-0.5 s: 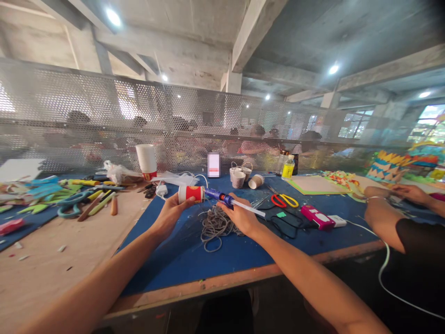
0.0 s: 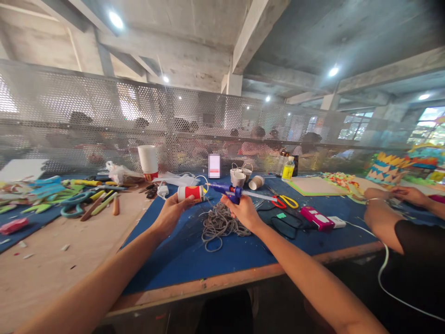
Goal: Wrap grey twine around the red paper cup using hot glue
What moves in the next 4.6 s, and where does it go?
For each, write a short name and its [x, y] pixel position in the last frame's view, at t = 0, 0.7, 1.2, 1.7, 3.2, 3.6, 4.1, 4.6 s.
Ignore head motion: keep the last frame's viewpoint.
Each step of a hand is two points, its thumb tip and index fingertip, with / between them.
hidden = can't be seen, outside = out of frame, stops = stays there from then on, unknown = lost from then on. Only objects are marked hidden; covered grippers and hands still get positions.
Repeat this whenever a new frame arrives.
red and white paper cup: [191, 194] [190, 194] [192, 194] [192, 194] [198, 201] stops
blue hot glue gun: [228, 191] [257, 200] [254, 206] stops
left hand: [196, 196]/[196, 191] [197, 197]/[197, 194] [197, 196]/[198, 193] [196, 196]/[198, 192] [204, 202]/[206, 199] stops
right hand: [222, 198]/[222, 201] [263, 207]/[263, 199] [264, 207]/[260, 199] [206, 210]/[207, 200] [211, 192]/[212, 196] stops

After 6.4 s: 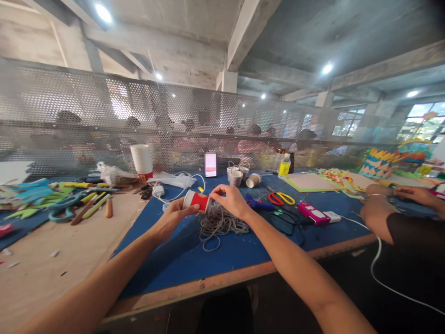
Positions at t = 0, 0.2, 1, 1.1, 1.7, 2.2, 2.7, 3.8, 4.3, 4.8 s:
blue hot glue gun: [253, 204] [253, 204] [253, 204] [253, 204] [253, 204] [253, 204] [252, 202] [221, 199] [223, 196] [226, 191]
right hand: [210, 194]/[211, 197] [211, 195]/[212, 198] [210, 194]/[213, 196] [210, 193]/[213, 196] [218, 184]/[215, 187] [262, 202]/[259, 198] [262, 205]/[259, 198] [218, 206]/[220, 207] [219, 203]/[225, 208] [222, 198]/[225, 202]

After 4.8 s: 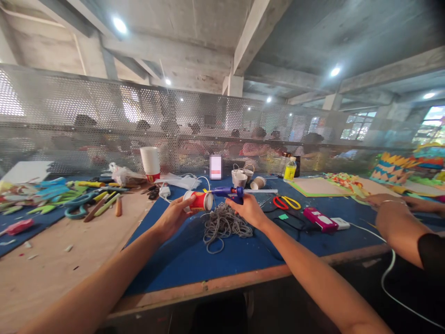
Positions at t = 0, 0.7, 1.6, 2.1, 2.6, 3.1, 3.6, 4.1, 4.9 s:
red and white paper cup: [199, 200] [202, 198] [197, 194] stops
left hand: [198, 196]/[202, 197] [203, 206]/[203, 202] [196, 195]/[198, 193] stops
right hand: [226, 200]/[229, 205] [230, 203]/[225, 194] [226, 205]/[220, 199] [229, 200]/[224, 197] [222, 206]/[222, 207] [221, 206]/[223, 205] stops

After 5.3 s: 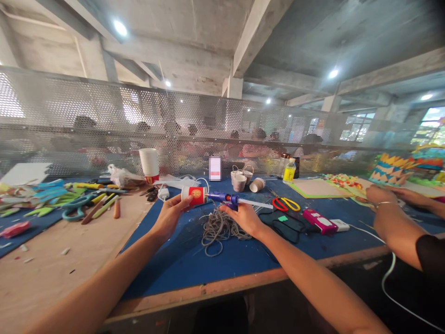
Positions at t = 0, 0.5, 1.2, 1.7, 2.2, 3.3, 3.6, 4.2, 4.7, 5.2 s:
red and white paper cup: [194, 196] [195, 195] [196, 196] [197, 195] [196, 196] [197, 197] [196, 196] [198, 201] [201, 203] [202, 204]
blue hot glue gun: [226, 199] [227, 198] [228, 198] [230, 197] [240, 190] [251, 210] [257, 211] stops
left hand: [194, 196]/[197, 196] [195, 197]/[198, 196] [196, 199]/[199, 197] [199, 199]/[201, 198] [194, 196]/[197, 195] [194, 197]/[198, 195] [194, 197]/[198, 194] [198, 200]/[202, 198] [201, 201]/[205, 200] [202, 202]/[206, 202]
right hand: [221, 207]/[224, 206] [222, 207]/[225, 204] [223, 205]/[226, 203] [223, 203]/[227, 202] [243, 200]/[244, 189] [259, 205]/[256, 200] [211, 210]/[215, 196] [215, 197]/[216, 199] stops

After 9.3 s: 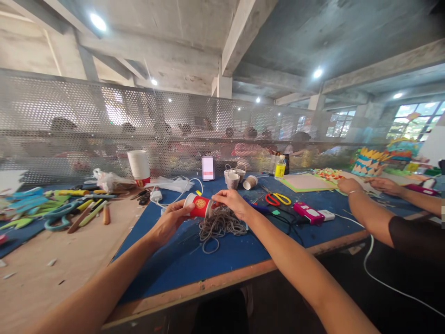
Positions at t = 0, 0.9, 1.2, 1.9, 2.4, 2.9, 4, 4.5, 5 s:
red and white paper cup: [198, 206] [197, 203] [193, 202] [188, 196] [187, 197] [188, 197] [183, 194] stops
blue hot glue gun: [253, 206] [253, 206] [253, 206] [253, 206] [253, 206] [253, 193] [213, 195] [213, 198] [212, 199]
left hand: [197, 205]/[201, 205] [191, 200]/[197, 199] [193, 200]/[194, 201] [189, 198]/[191, 198] [189, 198]/[189, 197] [190, 198]/[191, 197] [186, 194]/[187, 195] stops
right hand: [210, 197]/[214, 200] [210, 197]/[210, 197] [208, 199]/[209, 196] [210, 199]/[210, 199] [254, 204]/[253, 202] [259, 200]/[258, 190] [212, 205]/[215, 206] [211, 208]/[218, 210] [211, 208]/[218, 209]

